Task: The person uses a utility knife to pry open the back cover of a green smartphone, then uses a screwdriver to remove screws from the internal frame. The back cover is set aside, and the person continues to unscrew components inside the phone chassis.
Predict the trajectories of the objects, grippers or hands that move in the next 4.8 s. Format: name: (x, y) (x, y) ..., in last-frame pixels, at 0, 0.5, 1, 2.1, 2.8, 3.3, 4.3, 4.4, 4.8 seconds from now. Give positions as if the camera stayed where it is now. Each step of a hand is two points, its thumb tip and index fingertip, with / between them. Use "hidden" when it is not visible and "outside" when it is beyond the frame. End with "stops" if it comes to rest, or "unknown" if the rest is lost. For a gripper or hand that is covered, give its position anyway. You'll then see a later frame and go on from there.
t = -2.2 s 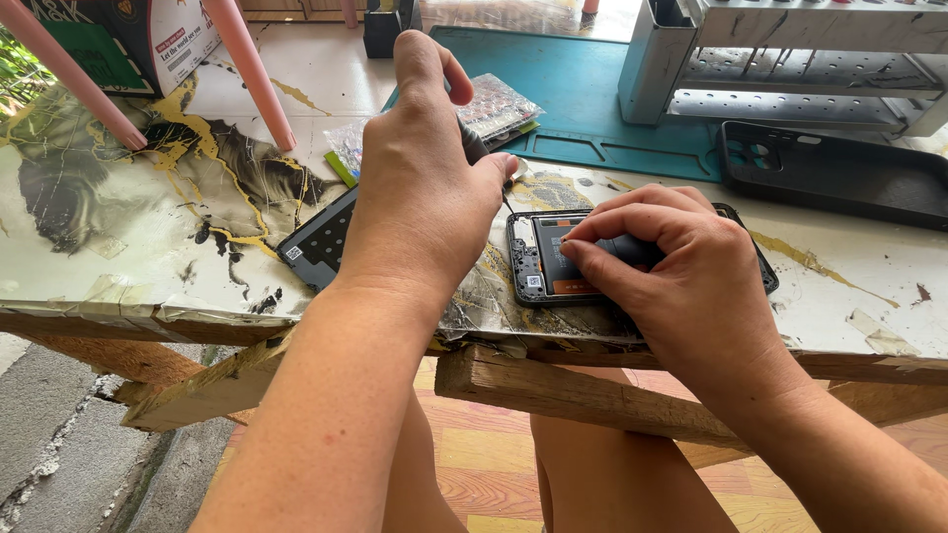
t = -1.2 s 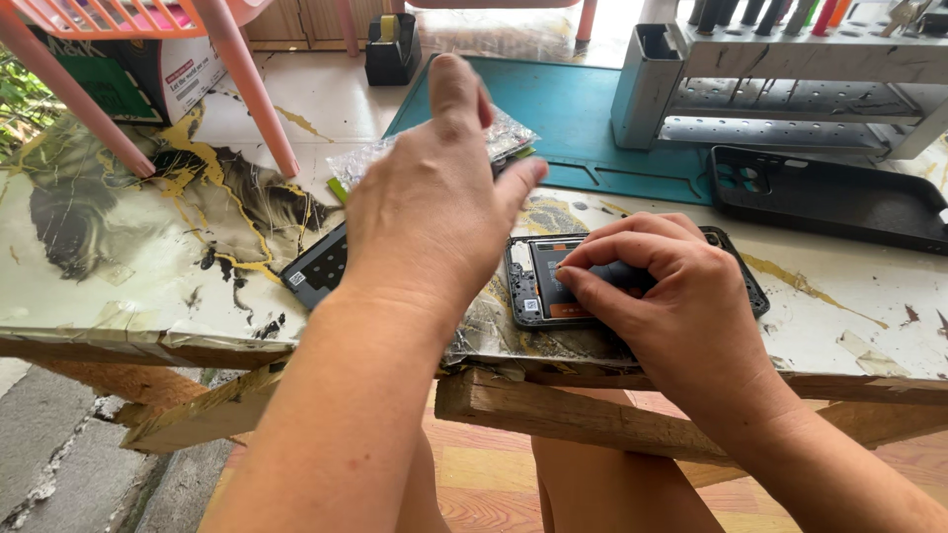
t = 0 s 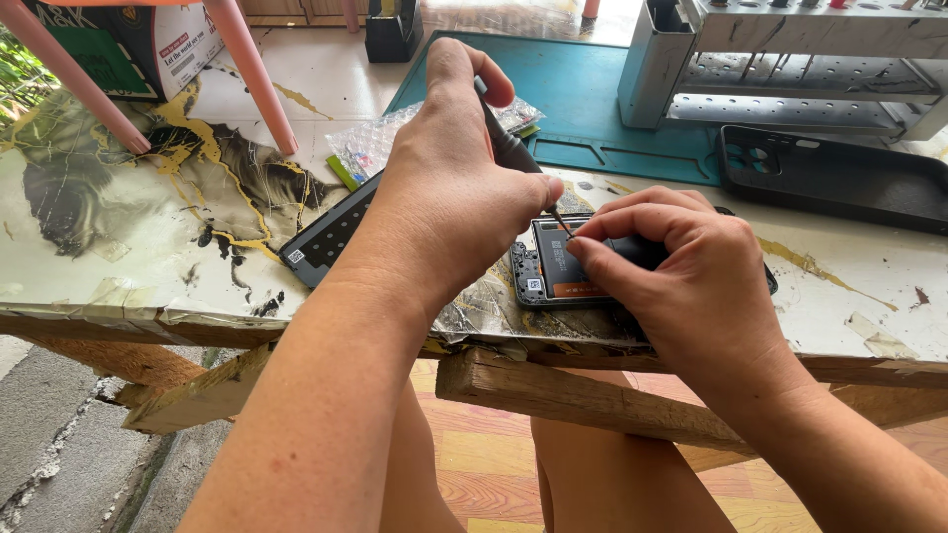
dark precision screwdriver: (511, 152) (508, 146) (514, 145) (537, 150) (532, 145) (528, 142) (533, 143) (522, 138) (476, 115)
left hand: (559, 184)/(494, 96) (553, 172)/(491, 89) (560, 179)/(499, 95) (517, 162)/(550, 90) (547, 137)/(501, 78) (548, 151)/(523, 72) (546, 142)/(526, 67) (540, 125)/(500, 100) (515, 126)/(468, 62)

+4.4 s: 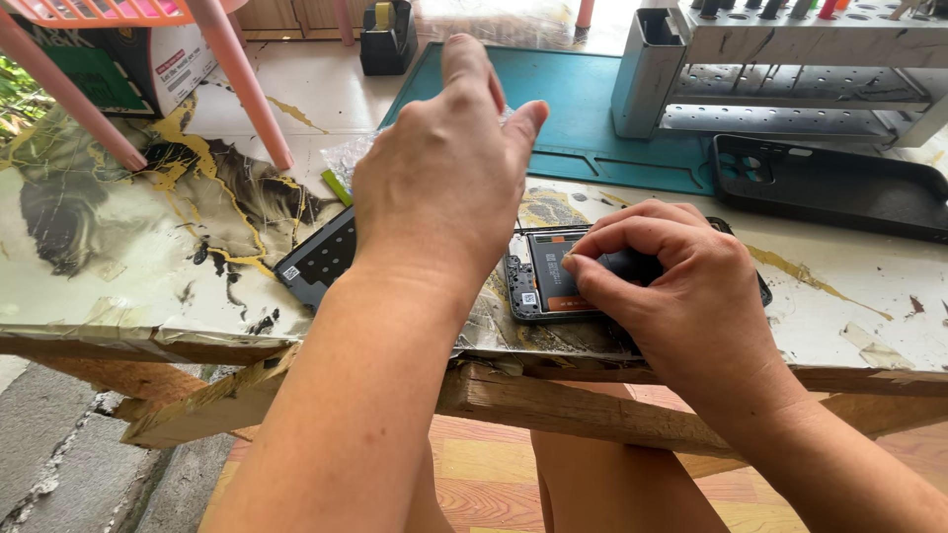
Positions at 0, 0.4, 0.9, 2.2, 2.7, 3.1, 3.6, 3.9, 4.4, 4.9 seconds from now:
dark precision screwdriver: (511, 152) (465, 131) (514, 154) (492, 175) (509, 179) (512, 178) (516, 177) (518, 177) (511, 179) (503, 180)
left hand: (529, 139)/(489, 114) (503, 141)/(454, 79) (555, 166)/(508, 89) (510, 196)/(494, 120) (500, 212)/(518, 134) (538, 186)/(482, 113) (520, 162)/(484, 104) (531, 187)/(511, 109) (532, 171)/(474, 127) (512, 196)/(488, 115)
right hand: (580, 272)/(580, 264) (581, 266)/(581, 256) (579, 257)/(578, 244) (582, 263)/(590, 251) stops

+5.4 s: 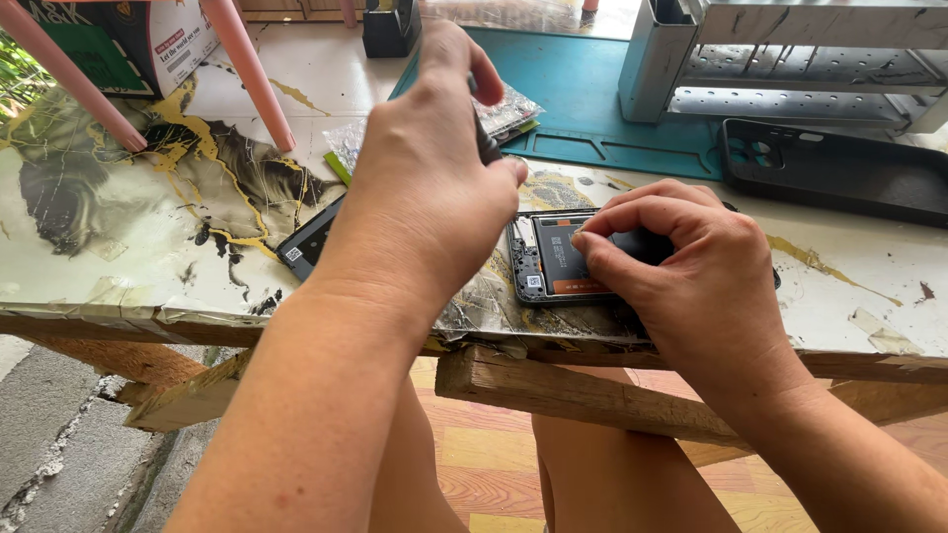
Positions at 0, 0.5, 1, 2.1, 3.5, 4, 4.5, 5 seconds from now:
dark precision screwdriver: (486, 145) (517, 134) (521, 135) (360, 158) (690, 85) (727, 117) (780, 118) (777, 116)
left hand: (517, 160)/(483, 86) (559, 153)/(513, 72) (568, 152)/(519, 82) (396, 151)/(336, 106) (736, 99)/(703, 2) (747, 147)/(748, 44) (765, 153)/(827, 39) (769, 181)/(738, 124)
right hand: (586, 245)/(592, 235) (588, 249)/(585, 230) (589, 254)/(596, 242) (466, 241)/(461, 221) (714, 293)/(733, 160) (723, 306)/(775, 178) (730, 309)/(794, 194) (727, 353)/(772, 260)

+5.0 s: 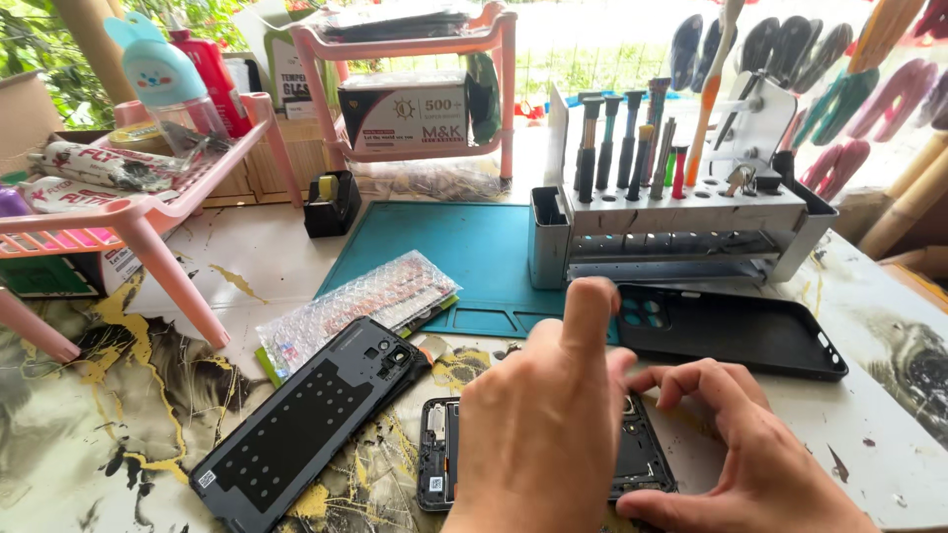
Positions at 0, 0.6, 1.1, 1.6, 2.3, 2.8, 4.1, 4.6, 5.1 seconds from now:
dark precision screwdriver: (597, 333) (613, 310) hidden hidden hidden hidden hidden hidden hidden
left hand: (623, 364)/(589, 316) (610, 373)/(678, 316) (613, 345)/(596, 295) (615, 343)/(617, 282) (614, 335)/(604, 273) (621, 334)/(609, 287) (601, 313)/(574, 268) (593, 311)/(570, 259) (574, 313)/(564, 271)
right hand: (642, 504)/(671, 401) (647, 475)/(677, 369) (645, 476)/(676, 377) (643, 473)/(676, 375) (652, 475)/(678, 380) (645, 478)/(674, 375) (659, 401)/(652, 363) (638, 395)/(630, 372) (650, 395)/(648, 380)

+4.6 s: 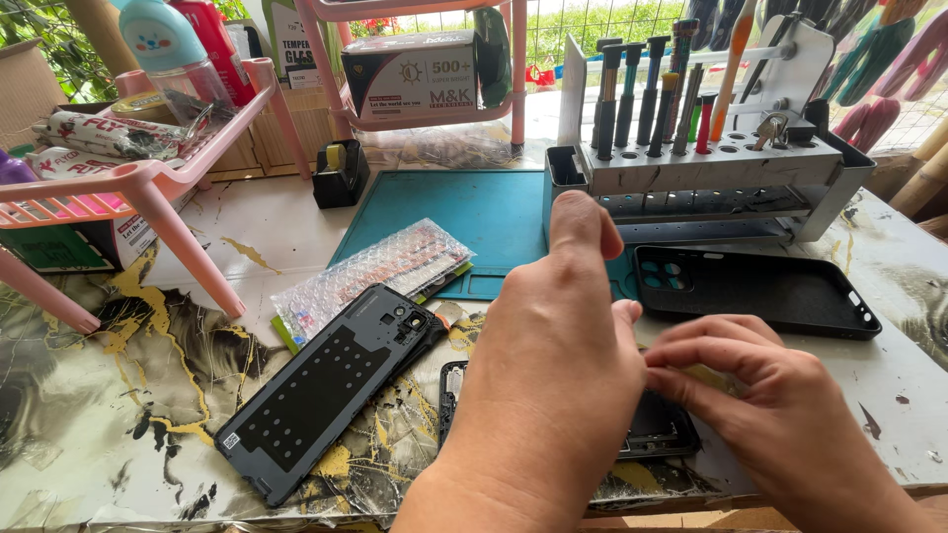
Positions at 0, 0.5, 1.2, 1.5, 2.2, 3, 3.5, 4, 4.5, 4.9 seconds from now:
left hand: (620, 300)/(597, 247) (598, 302)/(588, 260) (592, 326)/(618, 264) (619, 309)/(633, 270) (626, 276)/(603, 238) (629, 292)/(615, 249) (620, 276)/(598, 253) (633, 302)/(579, 281) (641, 316)/(593, 246) (605, 278)/(571, 238)
right hand: (658, 385)/(649, 362) (671, 385)/(668, 371) (673, 369)/(683, 363) (659, 389)/(660, 369) (654, 387)/(650, 366) (658, 384)/(654, 366) (653, 387)/(653, 368) (653, 390)/(659, 368) (654, 382)/(656, 363) (661, 374)/(659, 357)

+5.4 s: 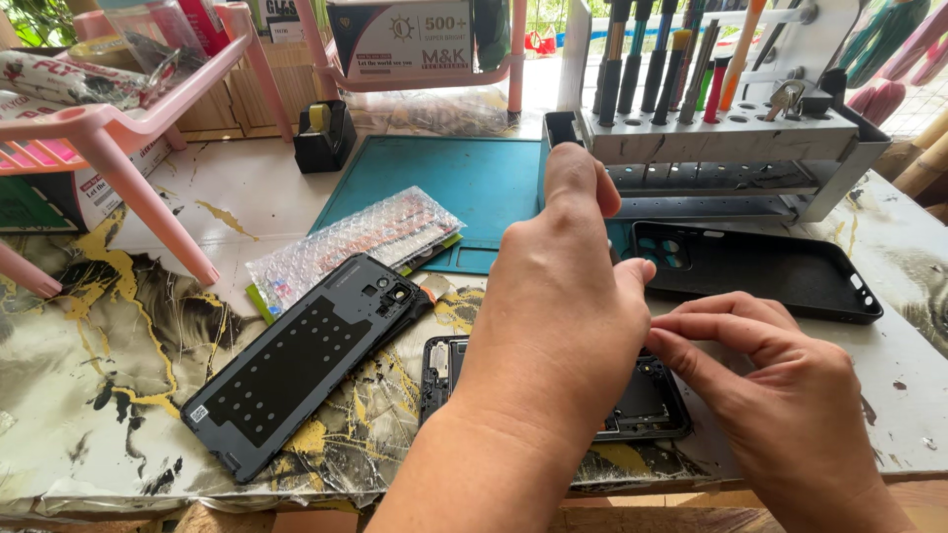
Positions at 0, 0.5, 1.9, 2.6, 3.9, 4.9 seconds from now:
left hand: (639, 256)/(596, 208) (611, 271)/(611, 232) (644, 264)/(600, 230) (647, 251)/(607, 223) (642, 271)/(603, 219) (662, 269)/(661, 212)

